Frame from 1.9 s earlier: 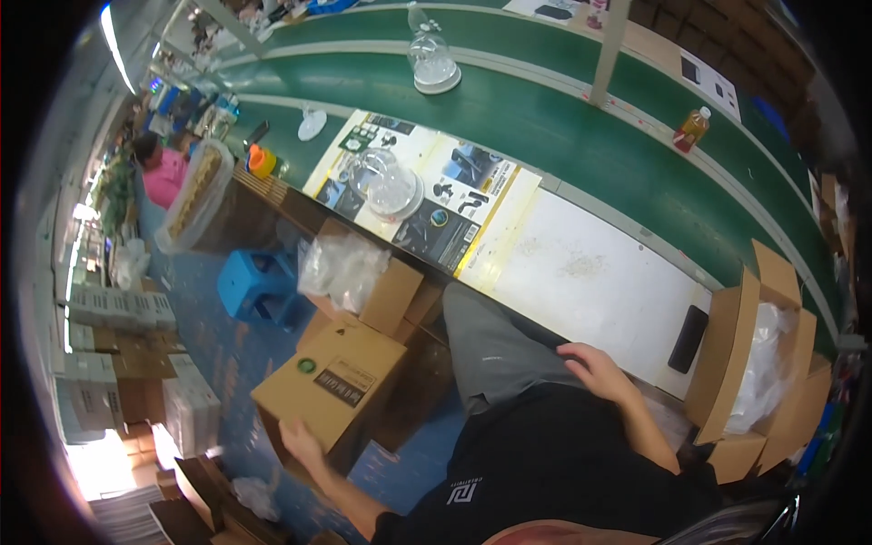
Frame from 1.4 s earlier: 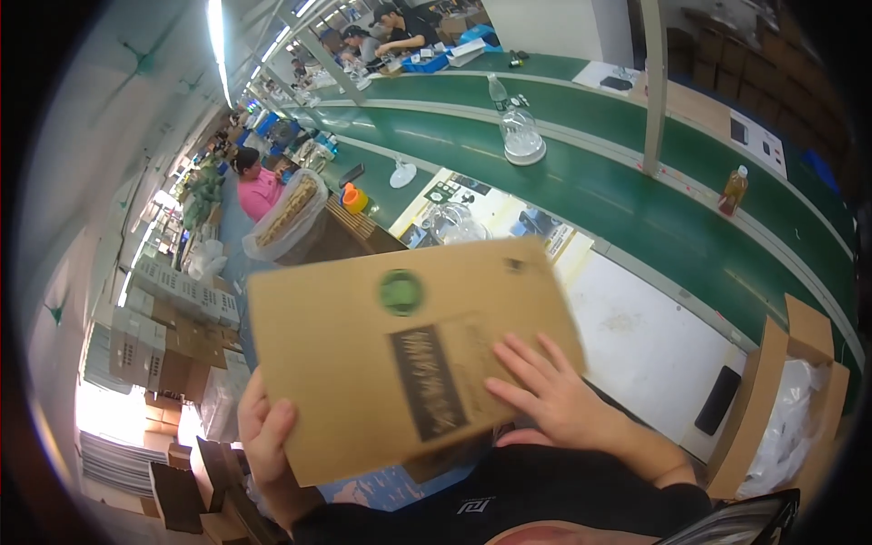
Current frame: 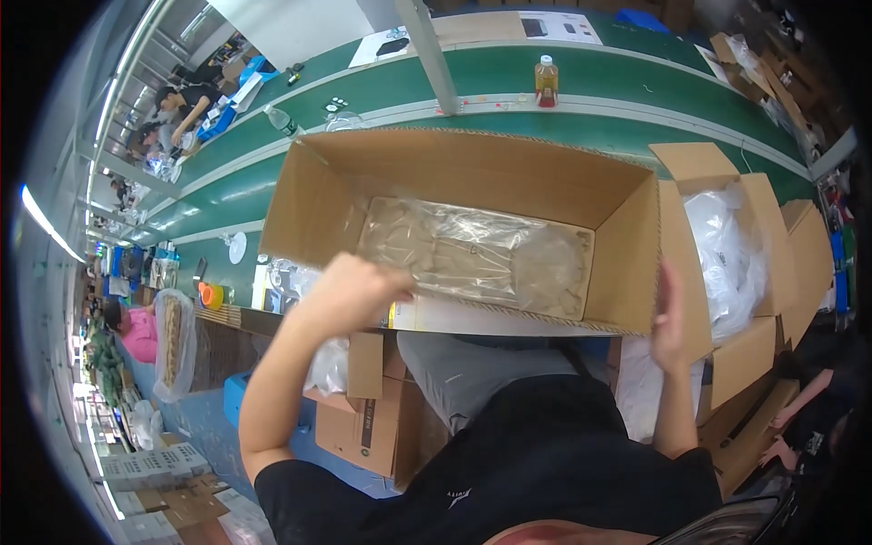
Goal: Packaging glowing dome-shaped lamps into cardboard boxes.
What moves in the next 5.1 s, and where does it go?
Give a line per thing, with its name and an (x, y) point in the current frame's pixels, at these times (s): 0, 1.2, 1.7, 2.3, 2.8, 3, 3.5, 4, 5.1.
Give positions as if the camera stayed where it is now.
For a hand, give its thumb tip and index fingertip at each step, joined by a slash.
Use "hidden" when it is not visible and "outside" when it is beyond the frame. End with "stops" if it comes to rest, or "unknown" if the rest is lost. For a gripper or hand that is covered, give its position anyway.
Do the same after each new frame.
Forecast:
long open cardboard box: (466, 234) (501, 259) (456, 253) (455, 267) stops
clear dome lamp with tag: (346, 123) (389, 137) (382, 108) (410, 185) (450, 227) (445, 237) (421, 261) (287, 344) (379, 245)
clear plastic liner: (473, 255) (469, 224) (453, 233) (384, 327) stops
left hand: (400, 302)/(404, 285) (362, 126)/(368, 109) (354, 73)/(343, 72) (219, 4)/(227, 70) (254, 143)/(246, 132) (268, 167)/(246, 159) (216, 340)/(215, 308) (204, 288)/(208, 282) (253, 232)/(258, 207)
right hand: (649, 312)/(659, 259) (595, 285)/(592, 239) (597, 256)/(596, 222) (429, 358)/(431, 321) (473, 371)/(477, 313) (471, 373)/(476, 312) (478, 338)/(470, 291) (387, 403)/(367, 398) (447, 334)/(440, 260)

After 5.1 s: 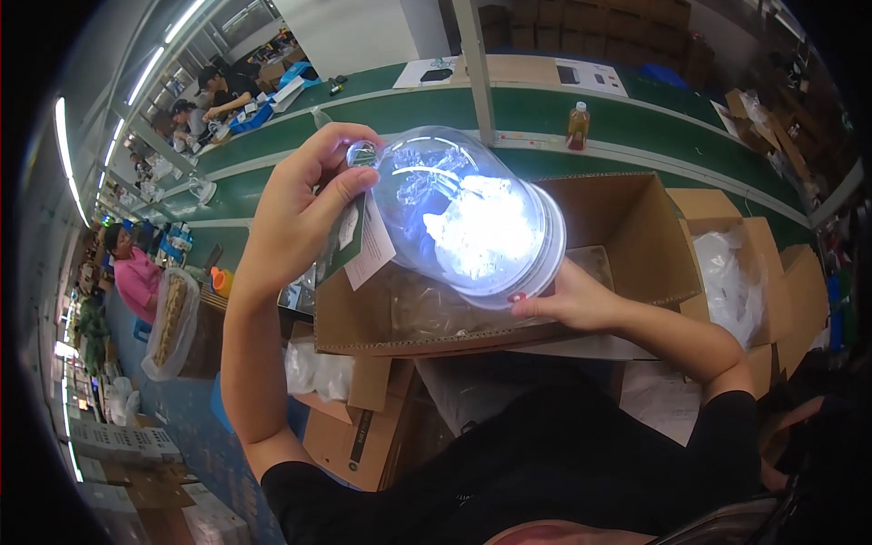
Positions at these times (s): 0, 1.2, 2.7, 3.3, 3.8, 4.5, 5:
clear dome lamp with tag: (466, 218) (421, 277) (430, 306) (427, 304) (429, 308) (421, 295) (413, 296)
clear plastic liner: (456, 307) (518, 315) (508, 313) (504, 307) (505, 305) (485, 289) (487, 295)
left hand: (368, 168)/(374, 150) (385, 262)/(385, 243) (399, 298)/(404, 281) (397, 299)/(400, 282) (402, 312)/(407, 295) (390, 277)/(390, 260) (295, 325)/(302, 323)
right hand: (511, 312)/(505, 250) (484, 304)/(482, 303) (494, 298)/(489, 295) (485, 291)/(487, 285) (485, 287)/(486, 284) (489, 330)/(490, 318) (489, 351)/(481, 349)

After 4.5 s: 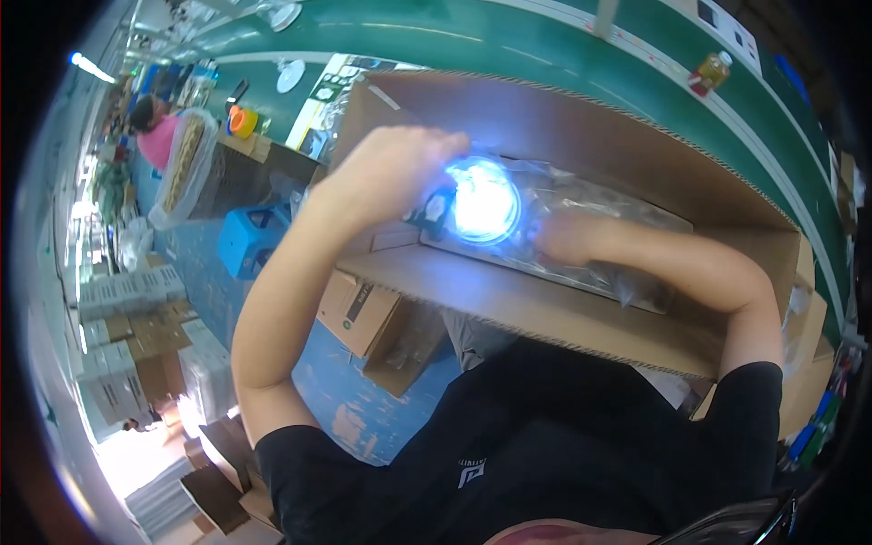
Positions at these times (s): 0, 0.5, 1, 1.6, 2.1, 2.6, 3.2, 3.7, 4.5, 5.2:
long open cardboard box: (552, 225) (552, 225) (539, 214) (562, 203) stops
clear dome lamp with tag: hidden (352, 126) (352, 126) (352, 126) (355, 137) (292, 178) (266, 375) (271, 378) (318, 402) (293, 397)
left hand: (449, 176)/(454, 152) (309, 199)/(319, 197) (341, 217)/(346, 215) (329, 116)/(319, 99) (338, 120)/(338, 110) (258, 163)/(257, 151) (187, 406)/(185, 389) (176, 417)/(177, 397) (221, 409)/(233, 394) (242, 388)/(238, 386)
right hand: (542, 260)/(547, 245) (531, 278)/(522, 270) (508, 277)/(482, 262) (535, 281)/(497, 264) (642, 302)/(595, 271) (470, 378)/(451, 364) (366, 380)/(346, 328) (394, 398)/(369, 328) (399, 449)/(367, 454) (440, 394)/(422, 344)

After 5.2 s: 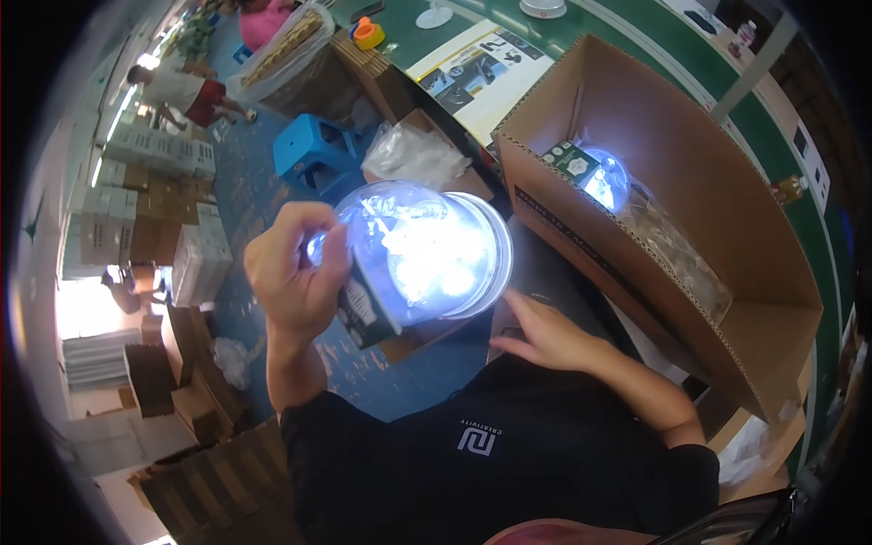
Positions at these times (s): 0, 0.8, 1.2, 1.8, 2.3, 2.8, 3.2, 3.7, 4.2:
clear dome lamp with tag: (416, 253) (575, 63) (699, 179) (663, 237) (643, 241) (639, 247) (626, 238) (605, 230) (605, 230)
clear plastic liner: (664, 243) (664, 243) (637, 297) (665, 280) (674, 278) (686, 284) (679, 277) (671, 271) (676, 226)
right hand: (498, 342)/(500, 287) (711, 235)/(700, 214) (654, 253)/(648, 246) (684, 319)/(681, 311) (717, 316)/(719, 309) (717, 338)/(709, 324) (715, 321)/(708, 305) (694, 311)/(688, 298) (687, 282)/(682, 283)

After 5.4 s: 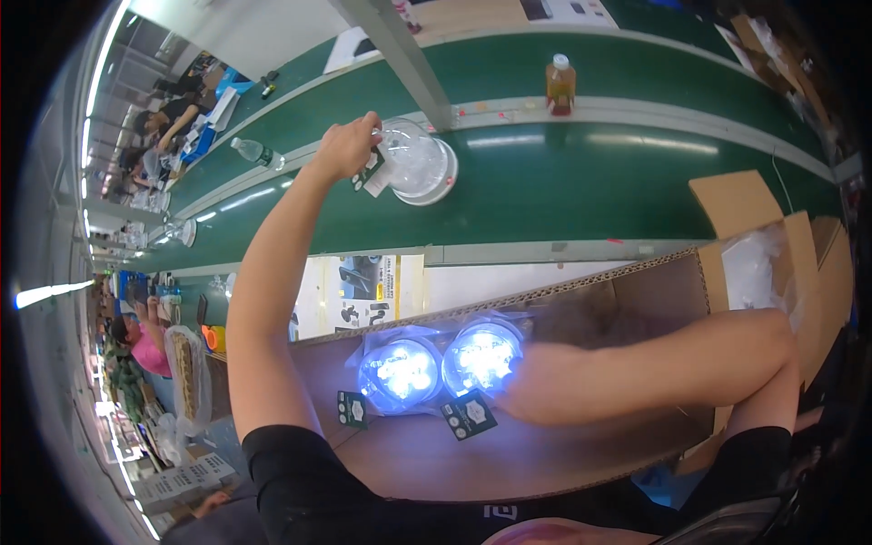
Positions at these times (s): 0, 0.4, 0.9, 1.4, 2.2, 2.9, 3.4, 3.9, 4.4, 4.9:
clear dome lamp with tag: (413, 161) (288, 252) (354, 539) (436, 532) (374, 497) (343, 462) (536, 432) (558, 396) (586, 389) (614, 354)
clear plastic liner: (456, 334) (456, 334) (456, 334) (456, 334) (456, 334) (456, 334) (600, 364) (603, 359) (616, 368) (623, 387)
left hand: (375, 138)/(373, 129) (175, 134)/(194, 112) outside outside (256, 544)/(233, 515) (203, 509)/(197, 459) (493, 411)/(483, 416) (547, 370)/(534, 363) (593, 374)/(585, 367) (623, 348)/(618, 336)
right hand: (530, 405)/(522, 395) (520, 282)/(509, 236) (504, 505)/(508, 443) (541, 498)/(565, 452) (495, 534)/(521, 520) (479, 524)/(488, 496) (616, 337)/(612, 330) (649, 368)/(644, 360) (656, 393)/(658, 387) (655, 407)/(655, 403)

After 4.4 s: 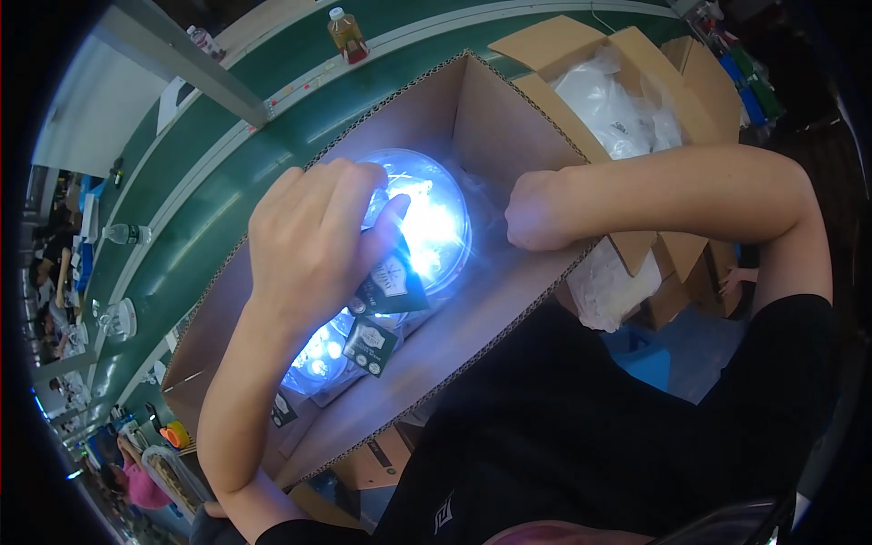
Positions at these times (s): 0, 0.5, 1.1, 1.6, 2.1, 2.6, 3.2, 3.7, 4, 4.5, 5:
clear dome lamp with tag: (409, 225) (455, 200) (466, 209) (450, 215) (450, 215) (448, 225) (447, 229) (443, 243) (437, 249) (433, 254) (440, 251)
clear plastic liner: (484, 225) (504, 243) (507, 245) (497, 238) (501, 225) (417, 241) (424, 232) (415, 241) (412, 242) (404, 247) (402, 242)
left hand: (398, 201)/(373, 191) (460, 190)/(442, 177) (475, 216)/(467, 204) (462, 241)/(452, 228) (480, 256)/(483, 243) (487, 264)/(488, 251) (491, 275)/(497, 262) (470, 302)/(478, 286) (470, 305)/(477, 290) (472, 309)/(479, 294) (475, 300)/(481, 285)
right hand: (548, 231)/(549, 227) (557, 246)/(556, 243) (564, 244)/(561, 242) (566, 259)/(559, 257) (565, 245)/(560, 238) (487, 189)/(479, 186) (503, 178)/(498, 177) (475, 185)/(471, 180) (488, 188)/(475, 185) (480, 195)/(469, 197) (439, 209)/(433, 207)

